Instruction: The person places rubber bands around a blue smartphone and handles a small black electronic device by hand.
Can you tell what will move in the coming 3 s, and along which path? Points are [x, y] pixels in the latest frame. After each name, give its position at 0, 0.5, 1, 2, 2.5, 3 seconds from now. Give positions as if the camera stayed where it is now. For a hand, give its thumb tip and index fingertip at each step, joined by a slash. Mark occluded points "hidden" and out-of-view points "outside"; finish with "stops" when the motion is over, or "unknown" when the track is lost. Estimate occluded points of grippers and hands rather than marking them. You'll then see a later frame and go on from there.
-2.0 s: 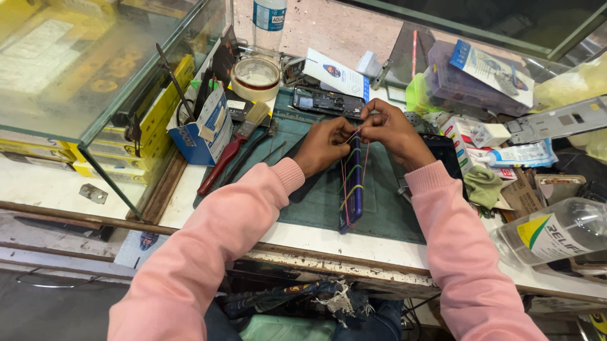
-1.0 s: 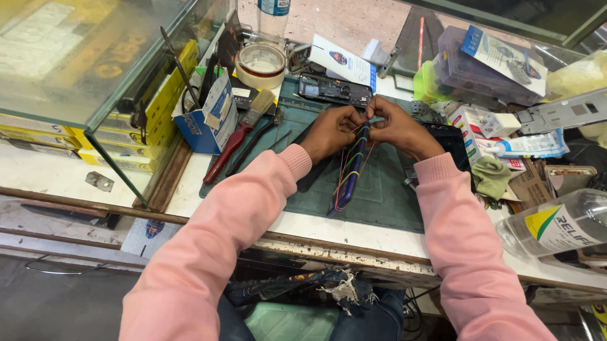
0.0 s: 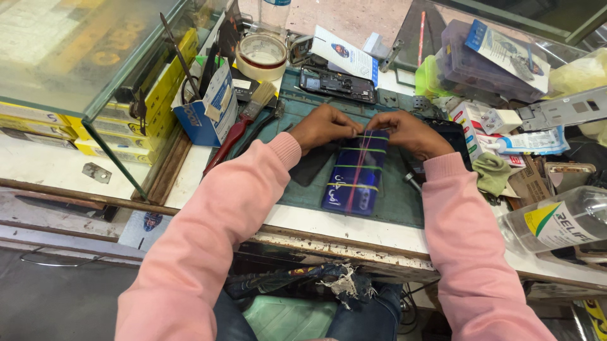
blue smartphone: [357, 173] [354, 155] [337, 110] [328, 123] [329, 130] [328, 119]
pink rubber band: [358, 172] [359, 156] [339, 110] [331, 124] [333, 132] [331, 119]
left hand: [355, 136]/[361, 130] [357, 129]/[357, 109] [326, 81]/[318, 64] unknown
right hand: [375, 143]/[368, 134] [386, 112]/[383, 111] [352, 159]/[358, 89] [333, 160]/[340, 95] [335, 163]/[339, 112] [336, 160]/[347, 96]

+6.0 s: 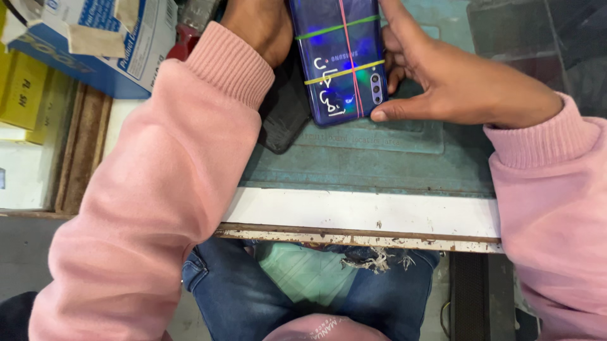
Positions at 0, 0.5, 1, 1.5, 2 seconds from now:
blue smartphone: [338, 40] [331, 18] [337, 14] [329, 12] [322, 28]
pink rubber band: [347, 42] [335, 18] [341, 14] [335, 12] [322, 28]
right hand: [373, 116]/outside [351, 123]/outside [344, 104]/outside [354, 81]/outside [363, 139]/outside

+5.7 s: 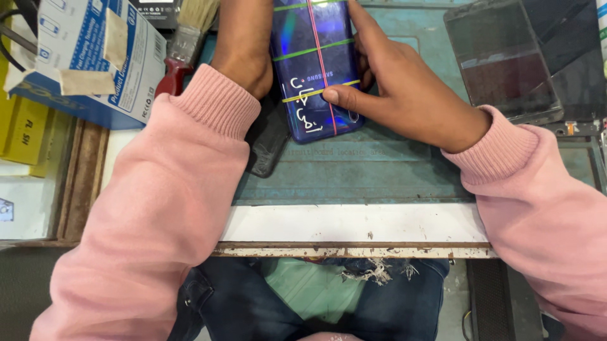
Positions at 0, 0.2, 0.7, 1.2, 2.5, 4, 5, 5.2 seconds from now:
blue smartphone: [317, 52] [318, 54] [321, 49] [325, 22] [319, 26] [313, 27] [312, 38] [312, 41]
pink rubber band: [320, 52] [321, 54] [323, 49] [332, 22] [325, 26] [317, 27] [317, 38] [314, 41]
right hand: [324, 97]/outside [327, 97]/outside [328, 104]/outside [317, 147]/outside [312, 147]/outside [313, 146]/[318, 3] [322, 148]/[329, 6] [322, 151]/[320, 17]

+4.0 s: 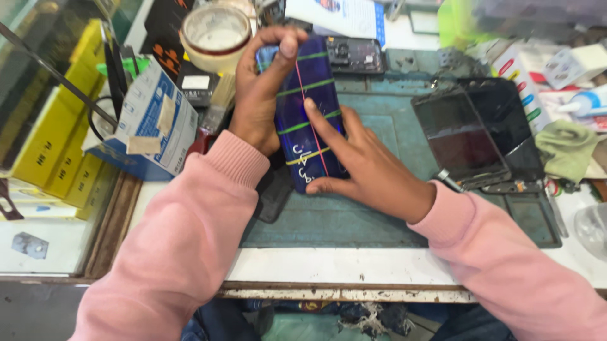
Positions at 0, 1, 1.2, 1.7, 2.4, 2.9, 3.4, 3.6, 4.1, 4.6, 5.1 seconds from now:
blue smartphone: [305, 114] [305, 119] [306, 121] [303, 119] [308, 119] [309, 124] [309, 128] [309, 128] [310, 130] [308, 118] [308, 120]
pink rubber band: [308, 114] [309, 119] [307, 121] [307, 119] [310, 119] [311, 124] [313, 128] [315, 128] [314, 130] [313, 119] [313, 120]
left hand: [291, 45]/[291, 41] [261, 37]/[284, 51] [256, 36]/[277, 57] [259, 33]/[280, 46] [268, 40]/[284, 49] [269, 42]/[284, 50] [271, 44]/[286, 52] [272, 44]/[286, 53] [272, 45]/[286, 54] [269, 37]/[284, 47] [268, 37]/[283, 46]
right hand: [307, 195]/[308, 100] [314, 196]/[316, 101] [314, 198]/[310, 107] [309, 196]/[310, 106] [313, 195]/[314, 106] [313, 198]/[316, 108] [315, 202]/[316, 110] [316, 202]/[317, 112] [315, 202]/[317, 110] [313, 194]/[314, 102] [311, 194]/[313, 103]

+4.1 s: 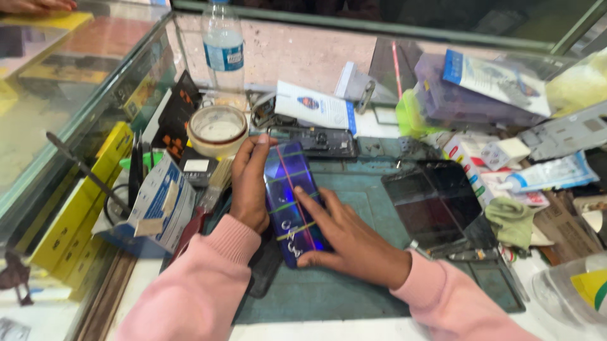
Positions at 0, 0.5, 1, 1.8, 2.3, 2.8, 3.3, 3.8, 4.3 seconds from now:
blue smartphone: [293, 203] [292, 194] [292, 195] [316, 191] [321, 193] [317, 196] [341, 178] [351, 181] [388, 166]
pink rubber band: [297, 203] [296, 194] [295, 195] [318, 191] [321, 193] [317, 196] [343, 178] [352, 181] [390, 166]
phone back cover with cartoon sticker: [266, 267] [266, 267] [266, 267] [266, 267] [266, 267] [266, 267] [259, 271] [253, 275] [304, 332]
left hand: [263, 139]/[273, 144] [260, 132]/[272, 139] [260, 132]/[271, 138] [298, 150]/[305, 127] [329, 213]/[326, 193] [394, 332]/[385, 289] [314, 295]/[278, 252] [276, 305]/[262, 314] [228, 257]/[224, 260]
right hand: [299, 266]/[298, 187] [297, 259]/[296, 181] [296, 259]/[295, 182] [315, 214]/[344, 144] [317, 210]/[357, 142] [313, 212]/[351, 145] [360, 175]/[374, 149] [373, 181]/[381, 149] [408, 172]/[419, 152]

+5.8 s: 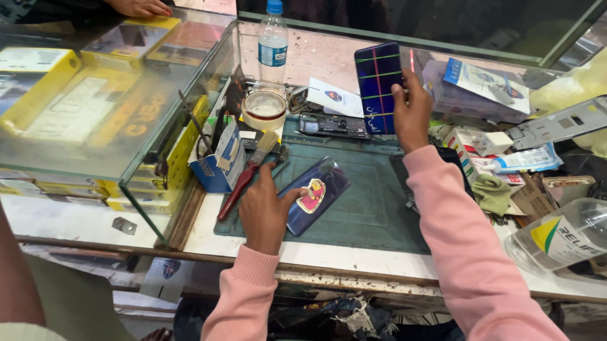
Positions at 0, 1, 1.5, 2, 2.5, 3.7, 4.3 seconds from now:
blue smartphone: [380, 89] [472, 174] [463, 167] [451, 172] [460, 165] stops
pink rubber band: [379, 89] [473, 174] [465, 168] [455, 173] [463, 166] stops
phone back cover with cartoon sticker: [313, 196] [309, 186] [310, 187] [311, 187] [406, 133] [421, 164] [421, 164]
left hand: [305, 189]/[273, 169] [300, 178]/[288, 173] [303, 177]/[290, 172] [305, 179]/[292, 174] [407, 155]/[405, 147] [475, 256]/[484, 209] [506, 269]/[500, 255]
right hand: [394, 87]/[398, 72] [493, 159]/[487, 133] [476, 157]/[481, 140] [473, 159]/[478, 154] [472, 219]/[473, 214] [604, 198]/outside outside

